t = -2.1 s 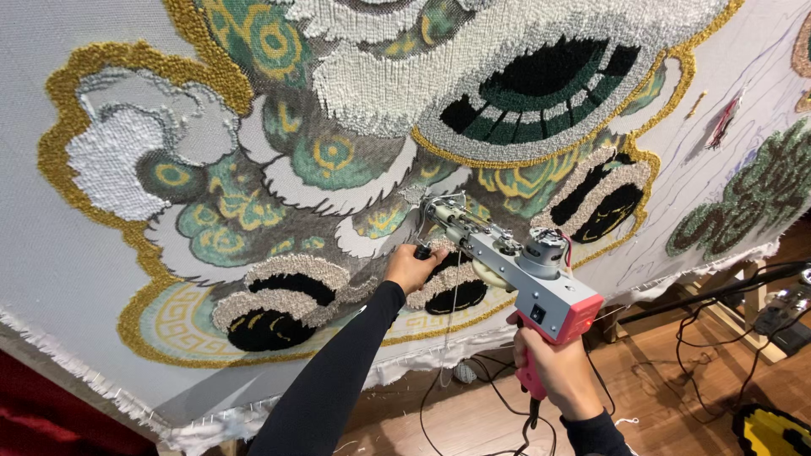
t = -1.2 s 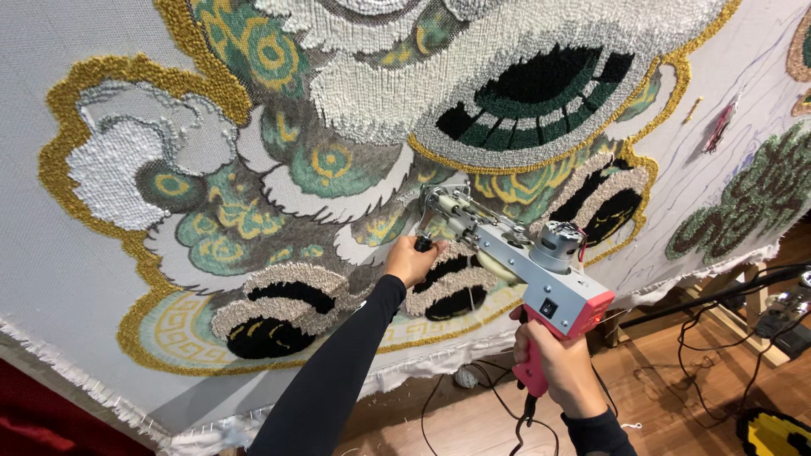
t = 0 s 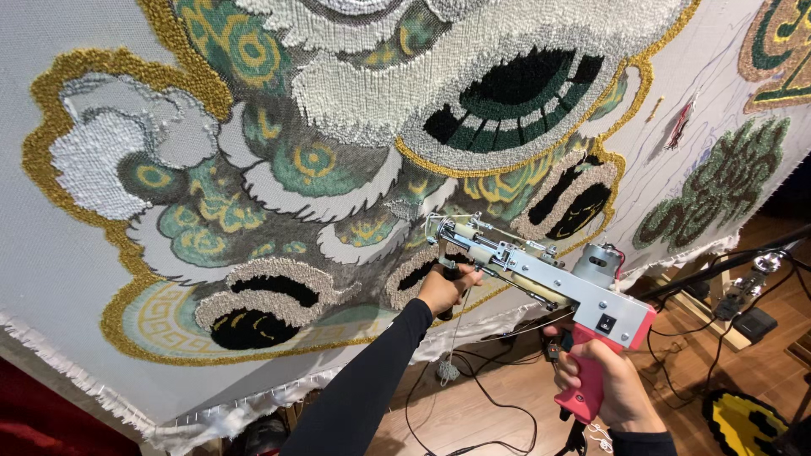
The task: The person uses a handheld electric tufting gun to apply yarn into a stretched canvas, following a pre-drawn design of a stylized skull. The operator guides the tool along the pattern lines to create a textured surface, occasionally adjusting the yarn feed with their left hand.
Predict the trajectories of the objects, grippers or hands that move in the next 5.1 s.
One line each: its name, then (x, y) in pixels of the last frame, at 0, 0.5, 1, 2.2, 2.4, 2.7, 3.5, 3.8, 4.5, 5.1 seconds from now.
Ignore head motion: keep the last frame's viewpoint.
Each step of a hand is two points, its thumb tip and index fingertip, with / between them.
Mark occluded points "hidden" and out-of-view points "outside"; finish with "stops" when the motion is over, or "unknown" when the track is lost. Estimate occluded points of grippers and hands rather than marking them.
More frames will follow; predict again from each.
pink and silver electric tufting gun: (575, 290) (559, 286) (555, 283) (502, 278) (500, 279) (502, 278) (517, 271) (559, 273) (572, 295) (565, 290)
left hand: (478, 274)/(478, 278) (470, 272)/(467, 278) (468, 271)/(465, 279) (413, 250)/(394, 257) (411, 250)/(393, 260) (411, 248)/(394, 258) (427, 241)/(406, 251) (465, 255)/(463, 244) (474, 277)/(476, 280) (463, 278)/(469, 280)
right hand: (577, 348)/(551, 338) (561, 340)/(537, 328) (555, 336)/(530, 325) (487, 320)/(480, 313) (485, 320)/(479, 317) (484, 321)/(481, 317) (501, 314)/(492, 306) (554, 329)/(534, 316) (570, 350)/(544, 337) (562, 342)/(540, 334)

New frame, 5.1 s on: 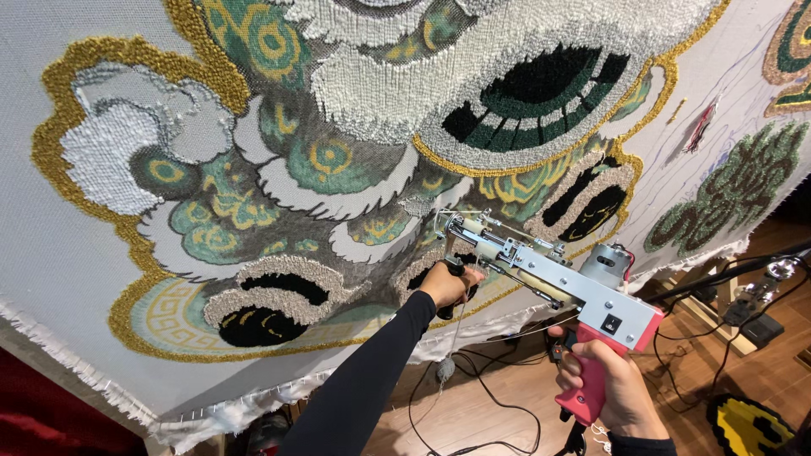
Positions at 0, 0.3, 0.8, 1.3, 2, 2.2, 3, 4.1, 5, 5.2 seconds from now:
pink and silver electric tufting gun: (582, 293) (580, 290) (588, 295) (580, 291) (553, 282) (536, 280) (525, 276) (592, 297) (580, 300) (581, 300)
left hand: (475, 277)/(480, 279) (476, 277)/(476, 281) (485, 281)/(475, 288) (483, 277)/(479, 280) (466, 266)/(462, 268) (448, 258)/(435, 264) (424, 242)/(406, 250) (487, 261)/(490, 257) (482, 277)/(480, 281) (483, 282)/(481, 285)
right hand: (580, 346)/(556, 337) (577, 344)/(553, 335) (585, 351)/(557, 337) (579, 344)/(554, 336) (543, 333)/(529, 320) (523, 328)/(513, 315) (507, 323)/(502, 319) (587, 358)/(563, 341) (576, 359)/(551, 344) (578, 359)/(553, 344)

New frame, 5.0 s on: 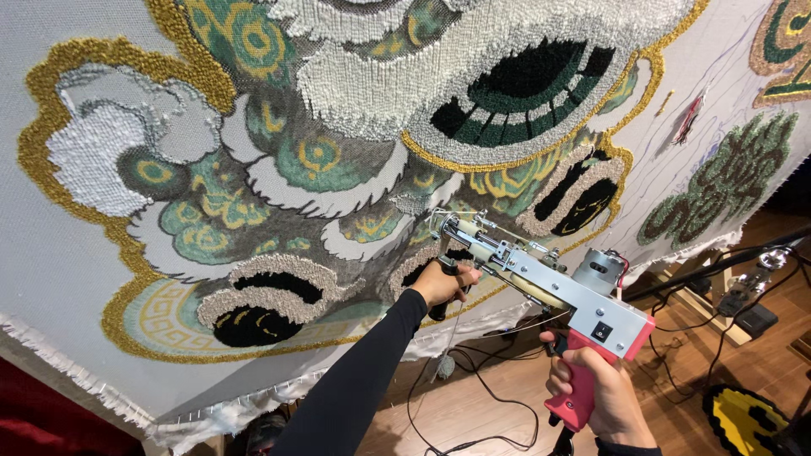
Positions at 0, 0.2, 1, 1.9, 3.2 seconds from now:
pink and silver electric tufting gun: (574, 295) (575, 296) (569, 288) (519, 267) (539, 262)
left hand: (477, 274)/(475, 278) (477, 279)/(476, 282) (469, 277)/(467, 281) (432, 242)/(428, 251) (447, 235)/(445, 231)
right hand: (569, 355)/(545, 340) (571, 355)/(547, 340) (566, 344)/(543, 332) (504, 316)/(499, 311) (521, 316)/(508, 303)

